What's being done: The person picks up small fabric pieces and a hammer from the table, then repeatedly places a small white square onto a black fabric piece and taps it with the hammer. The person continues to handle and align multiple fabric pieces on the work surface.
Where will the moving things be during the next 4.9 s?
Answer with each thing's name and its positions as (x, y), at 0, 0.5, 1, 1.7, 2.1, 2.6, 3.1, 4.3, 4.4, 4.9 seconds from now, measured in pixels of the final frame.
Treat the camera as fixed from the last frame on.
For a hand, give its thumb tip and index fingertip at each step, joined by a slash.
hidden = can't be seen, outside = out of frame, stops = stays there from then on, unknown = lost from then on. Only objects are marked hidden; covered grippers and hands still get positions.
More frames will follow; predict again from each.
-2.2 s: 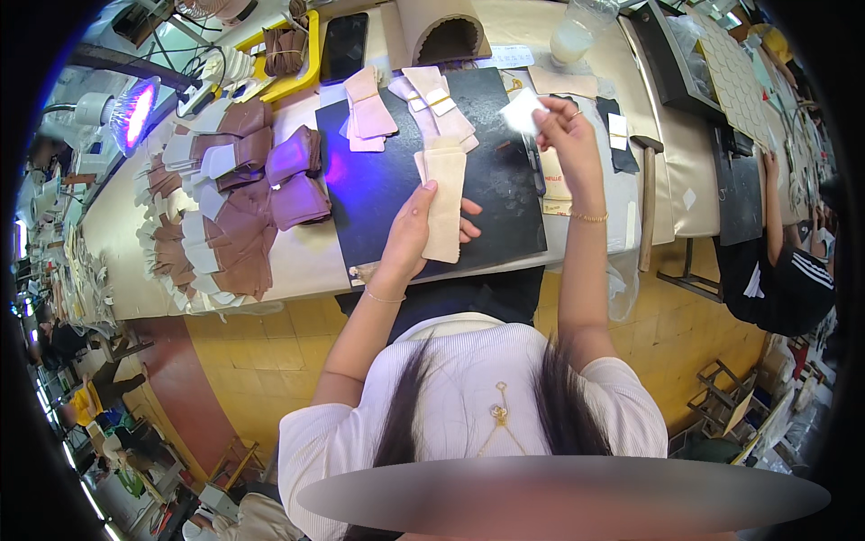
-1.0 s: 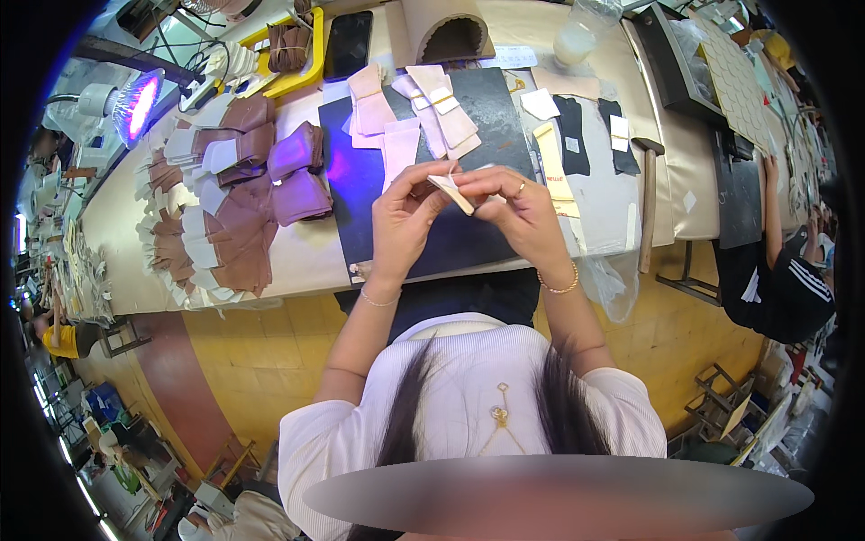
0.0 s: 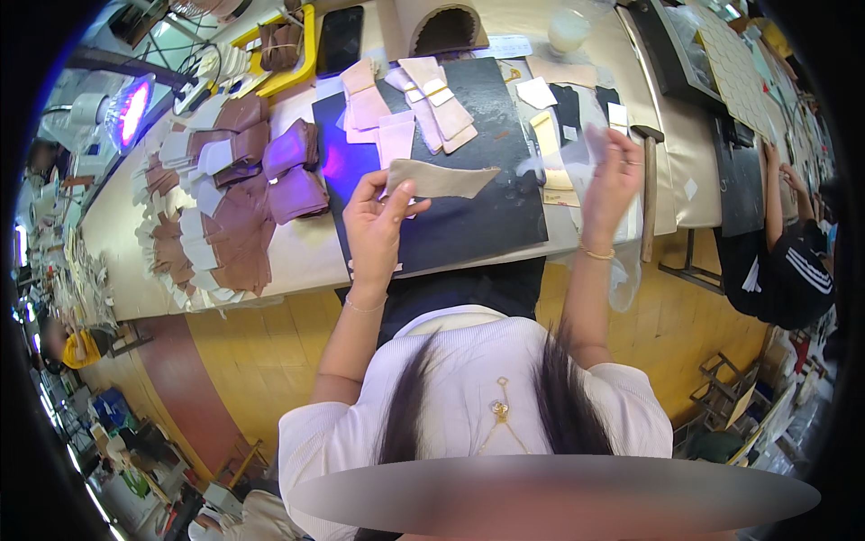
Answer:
single beige fabric piece: (441, 180) (463, 167) (457, 190) (463, 205) (469, 210) (475, 211) (480, 208) (471, 213) stops
black fabric piece with white label: (568, 115) (568, 115) (568, 115) (568, 115) (568, 115) (568, 115) (565, 122) (477, 250) (489, 247) (589, 258)
translucent backing film: hidden hidden (469, 195) (581, 264) hidden hidden hidden hidden hidden hidden
left hand: (405, 181)/(404, 166) (451, 189)/(454, 159) (445, 184)/(452, 178) (437, 209)/(431, 187) (441, 220)/(439, 203) (467, 232)/(458, 192) (492, 256)/(487, 212) (434, 249)/(428, 255) (440, 247)/(433, 249) (513, 229)/(519, 213)
right hand: (607, 138)/(602, 129) (459, 188)/(463, 179) (478, 196)/(487, 192) (601, 252)/(595, 244) (579, 236)/(579, 227) (624, 235)/(627, 244) (564, 112)/(578, 114) (518, 243)/(526, 241) (532, 244)/(538, 241) (621, 251)/(619, 242)

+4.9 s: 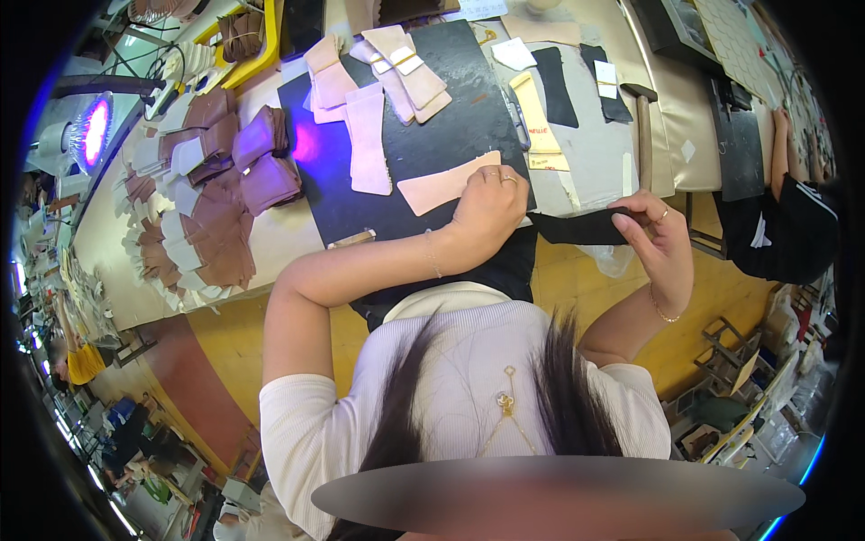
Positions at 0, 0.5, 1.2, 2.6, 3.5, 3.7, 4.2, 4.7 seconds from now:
single beige fabric piece: (447, 184) (494, 151) (472, 184) (472, 184) hidden hidden hidden hidden
black fabric piece with white label: (580, 229) (626, 194) (469, 218) (471, 195) (475, 195) (465, 195) (479, 191) (483, 197)
left hand: (499, 197)/(504, 181) (465, 178)/(472, 156) (417, 213)/(418, 219) (430, 192)/(423, 205) (434, 240)/(439, 197) (440, 244)/(443, 196) (443, 241)/(454, 201) (464, 216)/(471, 192)
right hand: (616, 218)/(613, 209) (667, 204)/(667, 189) (517, 209)/(520, 210) (517, 185)/(523, 197) (426, 244)/(422, 184) (462, 242)/(466, 181) (513, 235)/(526, 174) (552, 90)/(571, 88)

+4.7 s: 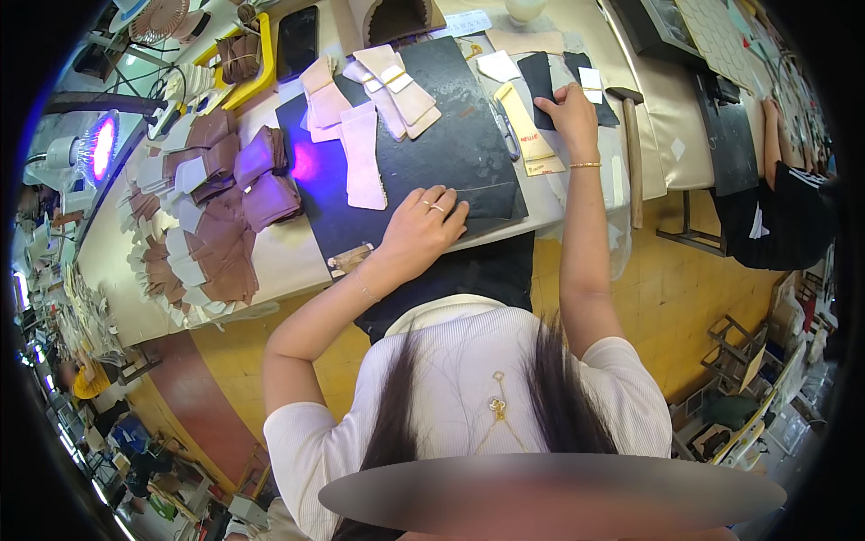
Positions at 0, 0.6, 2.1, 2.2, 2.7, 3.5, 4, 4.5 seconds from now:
black fabric piece: (539, 89) (610, 102) (451, 211) (450, 209) (449, 206) (448, 207) (440, 205) (445, 210)
left hand: (458, 227)/(464, 203) (445, 196)/(450, 184) (409, 215)/(408, 225) (409, 215)/(407, 225) (409, 215)/(406, 226) (409, 214)/(406, 227) (406, 229)/(394, 219) (420, 262)/(420, 219)
right hand: (540, 99)/(559, 96) (608, 108)/(604, 94) (496, 191)/(506, 200) (497, 190)/(506, 200) (494, 187)/(505, 198) (493, 185)/(505, 198) (471, 189)/(480, 163) (437, 260)/(431, 198)

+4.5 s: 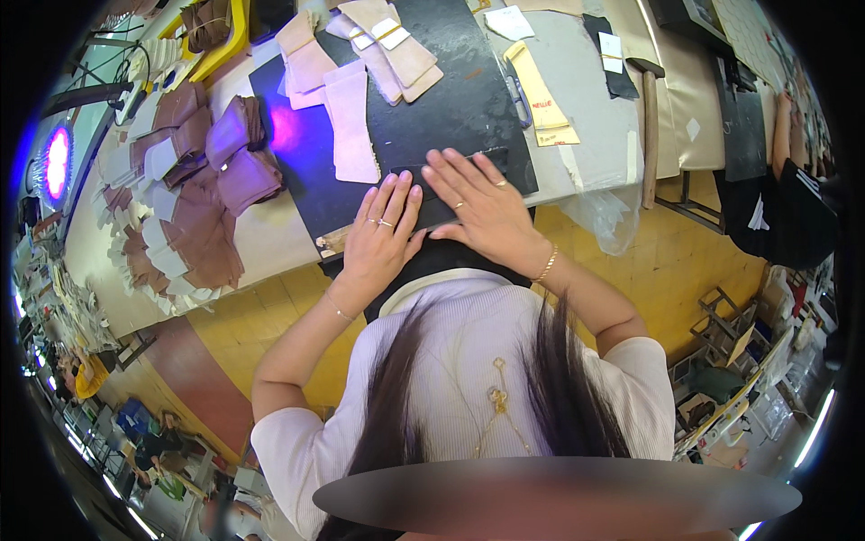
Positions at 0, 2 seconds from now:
black fabric piece: (446, 183) (468, 170)
wooden-handled hammer: (650, 120) (553, 163)
left hand: (416, 234)/(417, 189) (464, 219)/(470, 189)
right hand: (436, 235)/(429, 167) (542, 190)/(537, 149)

